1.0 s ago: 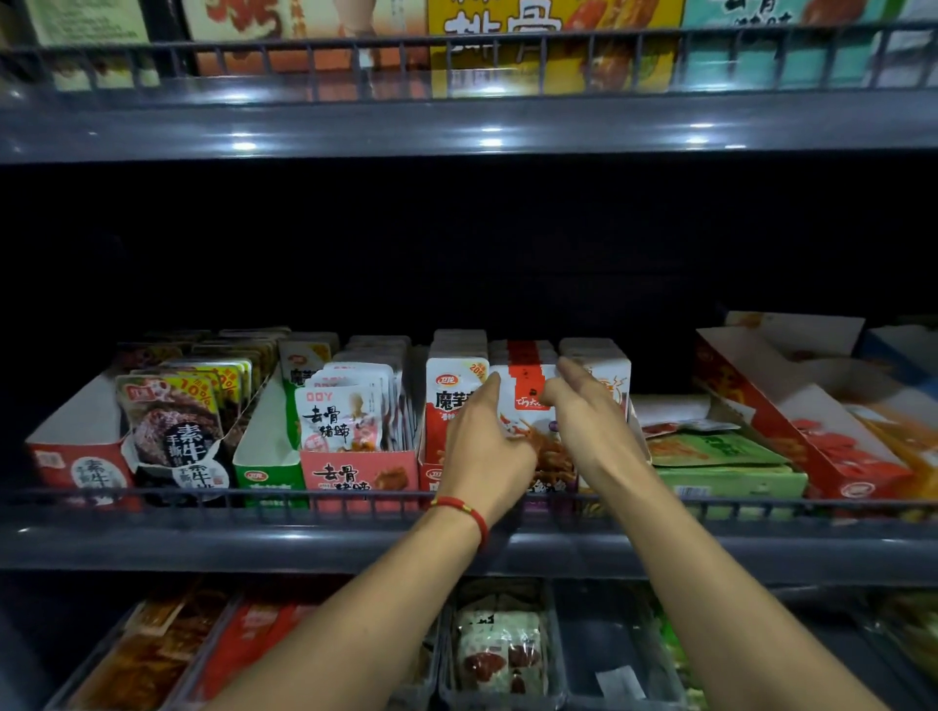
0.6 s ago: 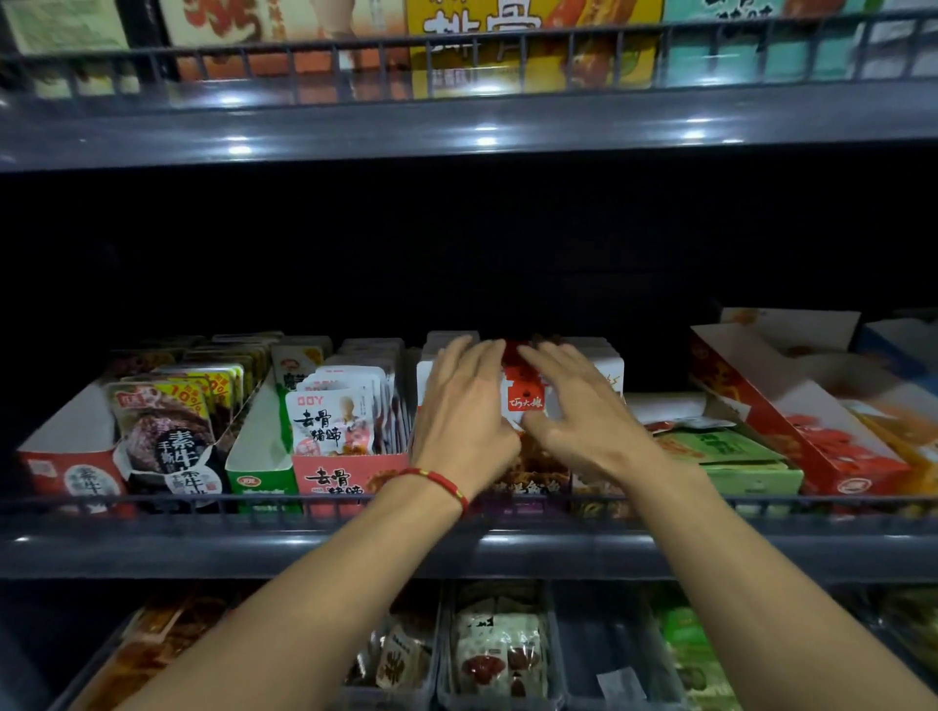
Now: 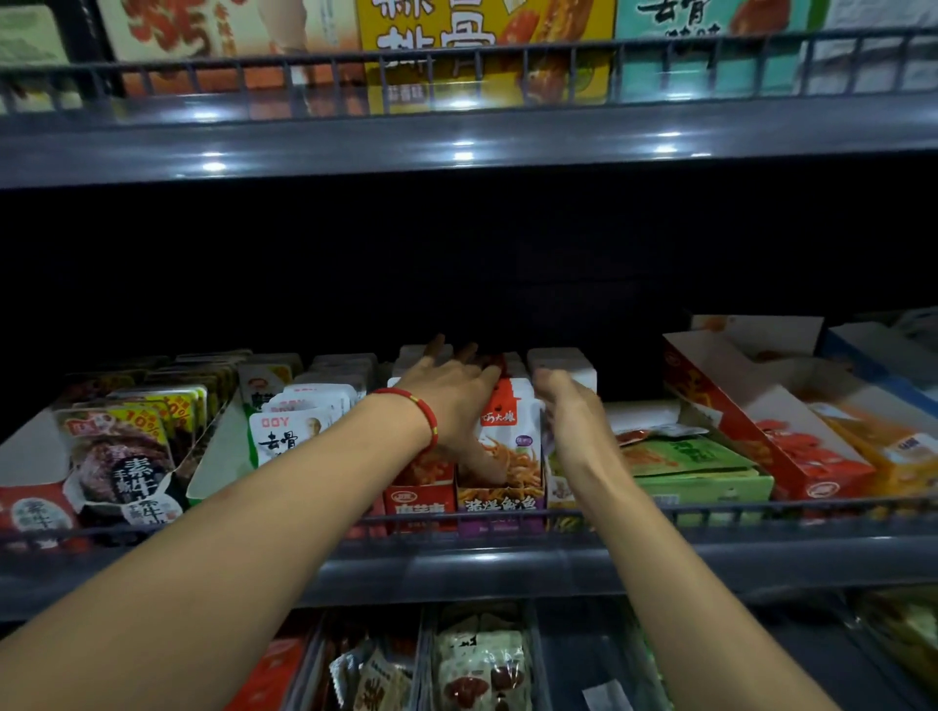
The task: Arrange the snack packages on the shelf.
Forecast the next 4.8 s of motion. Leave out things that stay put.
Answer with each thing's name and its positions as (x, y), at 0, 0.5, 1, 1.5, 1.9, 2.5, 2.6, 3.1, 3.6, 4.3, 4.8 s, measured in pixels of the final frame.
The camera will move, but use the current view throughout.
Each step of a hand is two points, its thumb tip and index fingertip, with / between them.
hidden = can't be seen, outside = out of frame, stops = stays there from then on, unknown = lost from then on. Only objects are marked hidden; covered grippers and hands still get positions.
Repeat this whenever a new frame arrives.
left hand: (508, 477)/(496, 370) (493, 471)/(498, 372) (506, 477)/(500, 370) (506, 474)/(503, 363) (454, 426)/(450, 376) (425, 455)/(443, 393) (456, 485)/(448, 407) (477, 465)/(458, 409) (469, 463)/(451, 402) (525, 350)/(533, 325) (564, 436)/(565, 337)
right hand: (538, 369)/(514, 384) (536, 338)/(512, 355) (532, 406)/(540, 377) (511, 455)/(528, 412) (519, 434)/(522, 393) (545, 437)/(553, 380) (523, 442)/(526, 387) (516, 452)/(533, 379) (512, 454)/(538, 377) (584, 406)/(602, 361) (600, 399)/(604, 361)

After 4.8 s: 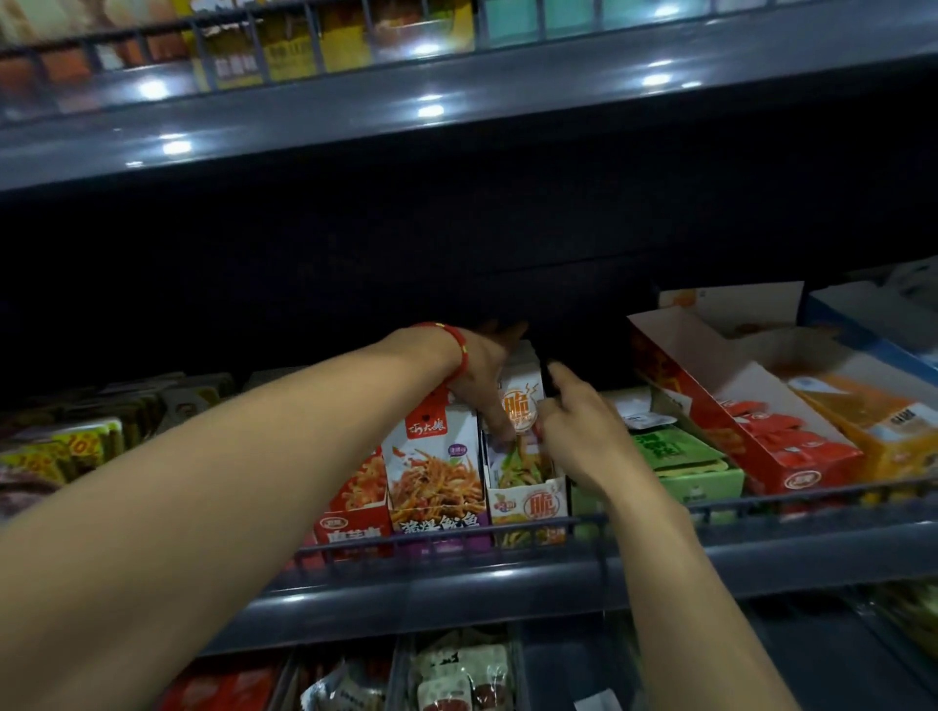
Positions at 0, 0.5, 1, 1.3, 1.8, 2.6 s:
left hand: (512, 440)/(516, 328) (507, 435)/(495, 365) (489, 384)/(505, 347) (478, 375)/(486, 369) (492, 398)/(507, 340) (471, 361)/(499, 337)
right hand: (547, 396)/(554, 352) (532, 421)/(536, 388) (542, 437)/(551, 401) (537, 427)/(555, 401) (518, 430)/(548, 393) (521, 407)/(534, 357)

